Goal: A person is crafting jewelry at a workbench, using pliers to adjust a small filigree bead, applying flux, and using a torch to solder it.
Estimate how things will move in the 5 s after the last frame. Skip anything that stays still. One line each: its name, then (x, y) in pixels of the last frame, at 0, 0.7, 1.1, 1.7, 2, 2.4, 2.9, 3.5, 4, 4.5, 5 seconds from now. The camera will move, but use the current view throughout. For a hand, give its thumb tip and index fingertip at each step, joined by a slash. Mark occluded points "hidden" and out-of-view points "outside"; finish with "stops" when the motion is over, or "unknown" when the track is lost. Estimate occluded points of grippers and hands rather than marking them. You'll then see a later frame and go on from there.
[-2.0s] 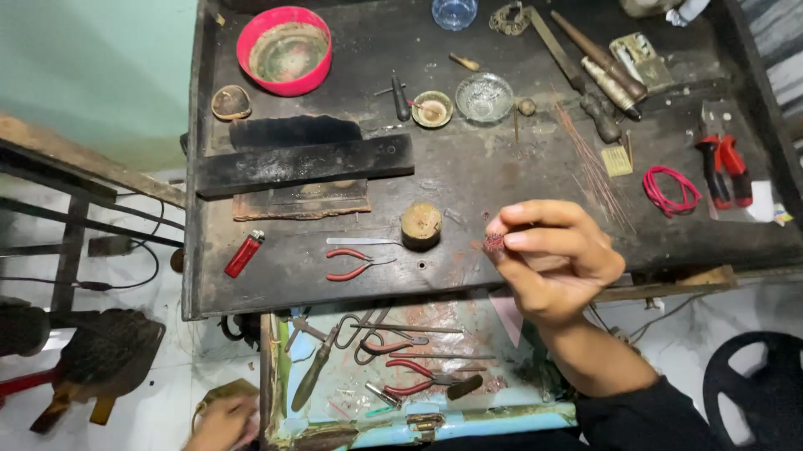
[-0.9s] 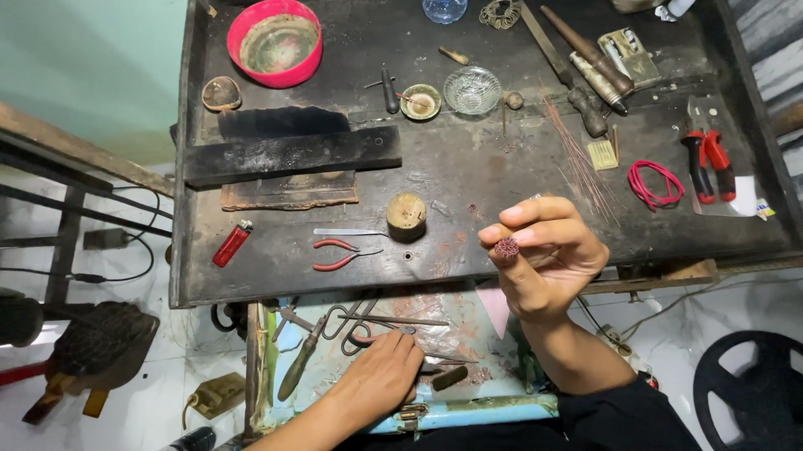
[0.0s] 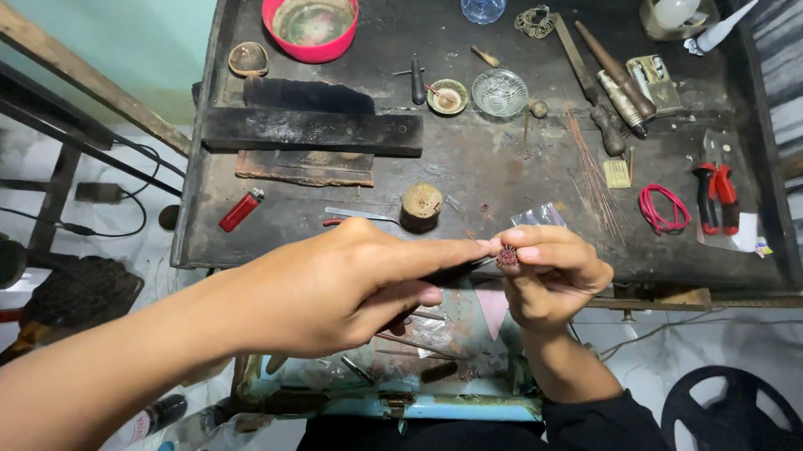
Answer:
small copper filigree bead: (507, 256) (497, 262) (486, 262) (478, 269) (482, 270) (478, 270) (470, 274) (460, 274) (465, 264) (468, 269) (485, 266)
red-handled needle-nose pliers: (439, 274) (431, 281) (414, 275) (401, 273) (394, 271) (392, 268) (378, 270) (375, 272) (365, 241) (400, 257) (409, 256)
left hand: (435, 296)/(493, 249) (430, 297)/(478, 271) (421, 291)/(463, 271) (415, 286)/(440, 287) (417, 284)/(424, 291) (413, 282)/(425, 292) (404, 285)/(393, 294) (388, 277)/(392, 291) (404, 262)/(406, 267) (451, 276)/(456, 273) (421, 263)/(463, 222)
right hand: (505, 262)/(525, 259) (499, 261)/(509, 266) (488, 264)/(500, 264) (479, 263)/(491, 270) (482, 271)/(494, 271) (477, 267)/(491, 271) (473, 264)/(484, 275) (461, 264)/(474, 274) (471, 273)/(501, 256) (471, 275)/(484, 273) (480, 265)/(499, 263)

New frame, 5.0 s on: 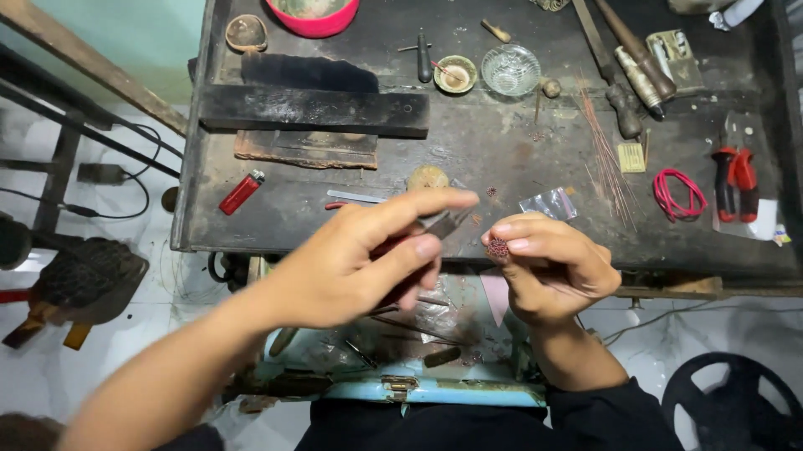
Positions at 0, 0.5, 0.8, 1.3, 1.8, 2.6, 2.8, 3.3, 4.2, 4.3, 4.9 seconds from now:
small copper filigree bead: (497, 248) (499, 257) (493, 255) (489, 262) (488, 265) (485, 254) (494, 250) (497, 239) (495, 249) stops
red-handled needle-nose pliers: (424, 236) (438, 266) (434, 265) (434, 267) (433, 269) (421, 265) (403, 247) (450, 244) (449, 254) stops
left hand: (432, 244)/(476, 201) (433, 284)/(491, 252) (428, 280)/(477, 256) (428, 279)/(457, 271) (427, 279)/(432, 283) (419, 275)/(463, 259) (430, 265)/(433, 245) (498, 257)/(483, 238) (487, 259)/(492, 243) (488, 261)/(493, 243) (492, 269)/(492, 249)
right hand: (492, 248)/(512, 246) (500, 255)/(517, 253) (496, 250)/(508, 252) (497, 245)/(504, 259) (493, 245)/(501, 262) (495, 238)/(499, 252) (500, 240)/(511, 250) (499, 257)/(517, 243) (493, 254)/(536, 256) (490, 256)/(534, 259) (489, 257)/(516, 252)

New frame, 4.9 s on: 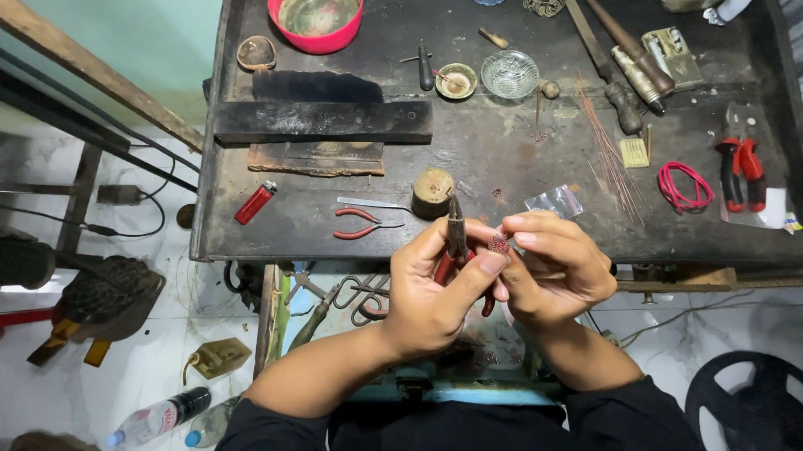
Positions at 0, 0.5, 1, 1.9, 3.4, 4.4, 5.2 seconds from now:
small copper filigree bead: (498, 246) (485, 240) (495, 247) (502, 248) (506, 244) (503, 250) (501, 263)
red-handled needle-nose pliers: (457, 249) (446, 252) (464, 274) (447, 270) (445, 261) (449, 266) (449, 270)
left hand: (497, 258)/(497, 239) (494, 246)/(470, 234) (493, 240)/(483, 240) (492, 241)/(469, 242) (445, 282)/(493, 242) (444, 286)/(473, 256) (441, 280)/(427, 284)
right hand: (494, 248)/(520, 242) (517, 267)/(515, 244) (507, 272)/(517, 238) (524, 247)/(531, 215) (510, 249)/(524, 247) (502, 246)/(521, 257) (512, 245)/(517, 265)

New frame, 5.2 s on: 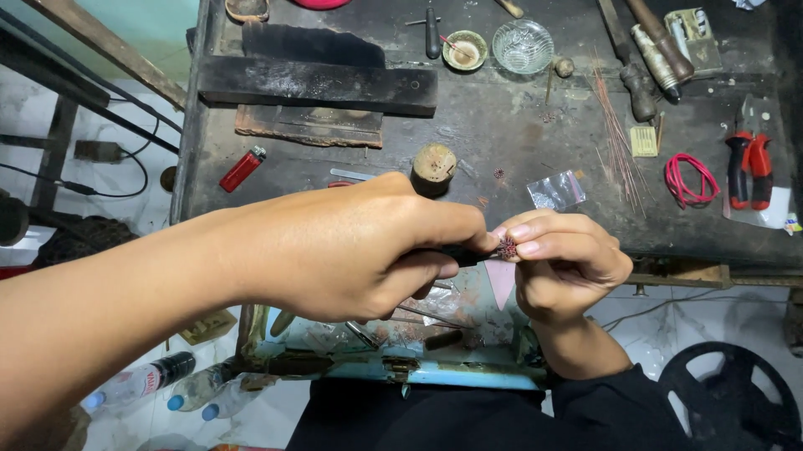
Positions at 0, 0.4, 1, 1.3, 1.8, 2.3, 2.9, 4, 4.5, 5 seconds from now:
small copper filigree bead: (507, 249) (504, 246) (500, 243) (507, 241) (515, 235) (505, 230) (506, 231) (507, 229) stops
red-handled needle-nose pliers: (454, 256) (452, 253) (448, 250) (436, 303) (406, 256) (446, 266) (449, 271) (451, 273) (452, 270) (456, 275)
left hand: (445, 265)/(430, 269) (444, 262)/(435, 264) (439, 258)/(427, 262) (414, 320)/(417, 306) (472, 245)/(459, 232) (498, 226)/(496, 223) stops
right hand: (520, 232)/(524, 252) (518, 228)/(522, 253) (511, 222)/(516, 249) (516, 230)/(529, 246) (517, 250)/(536, 244) (517, 238)/(546, 221) (519, 240)/(537, 224) (522, 238)/(540, 217) (517, 237)/(530, 215) (516, 238)/(524, 219)

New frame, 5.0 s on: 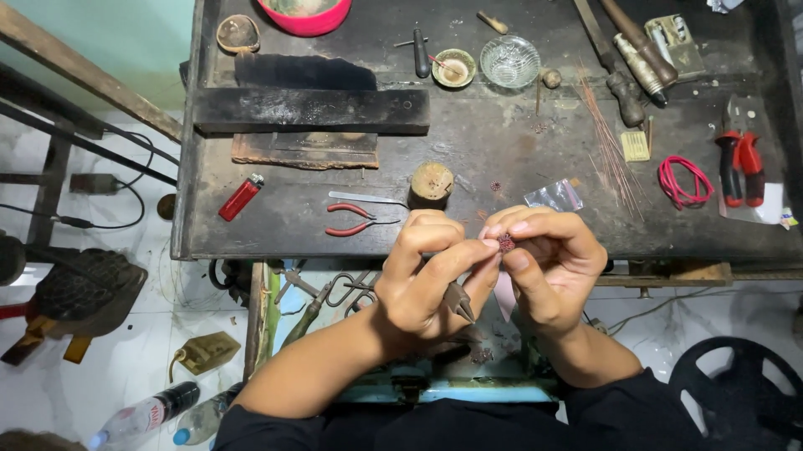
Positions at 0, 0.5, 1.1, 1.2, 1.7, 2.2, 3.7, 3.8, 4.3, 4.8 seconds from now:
small copper filigree bead: (506, 243) (503, 242) (501, 240) (503, 239) (501, 239) (505, 233) (493, 240) (492, 242) (489, 248) (488, 257)
red-handled needle-nose pliers: (454, 296) (451, 288) (449, 284) (449, 283) (444, 278) (436, 255) (428, 255) (427, 257) (424, 262) (428, 264)
left hand: (494, 243)/(490, 244) (494, 240)/(487, 238) (488, 236)/(482, 236) (491, 237)/(484, 238) (486, 234)/(477, 237) (486, 234)/(471, 215) (439, 272)/(486, 250) (438, 272)/(483, 252) (436, 272)/(473, 259) (429, 272)/(462, 273)
right hand: (511, 253)/(518, 234) (518, 251)/(518, 238) (514, 247)/(514, 227) (515, 241)/(509, 223) (516, 234)/(507, 223) (517, 241)/(517, 222) (496, 239)/(509, 242) (494, 239)/(507, 243) (491, 245)/(505, 247) (488, 246)/(501, 256)

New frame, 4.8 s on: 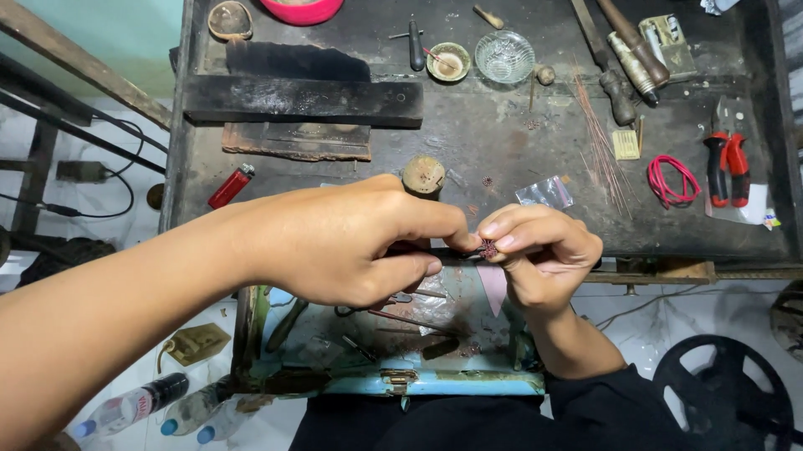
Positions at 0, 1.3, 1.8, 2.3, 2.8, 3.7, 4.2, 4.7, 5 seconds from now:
small copper filigree bead: (488, 249) (476, 264) (476, 267) (473, 265) (468, 260) (492, 235) stops
red-handled needle-nose pliers: (429, 254) (420, 263) (417, 267) (416, 265) (387, 271) (452, 235) stops
left hand: (431, 262)/(464, 264) (410, 270)/(419, 285) (414, 276)/(429, 288) (411, 273)/(431, 286) (392, 275)/(432, 266) (481, 246)/(491, 228) (478, 245)/(492, 230) (483, 249)/(494, 228) (486, 250)/(490, 229)
right hand: (489, 238)/(502, 248) (477, 251)/(490, 261) (480, 252)/(491, 264) (474, 249)/(486, 264) (469, 257)/(479, 260) (493, 245)/(534, 233) (489, 239)/(520, 241) (491, 236)/(513, 240) (486, 238)/(511, 243)

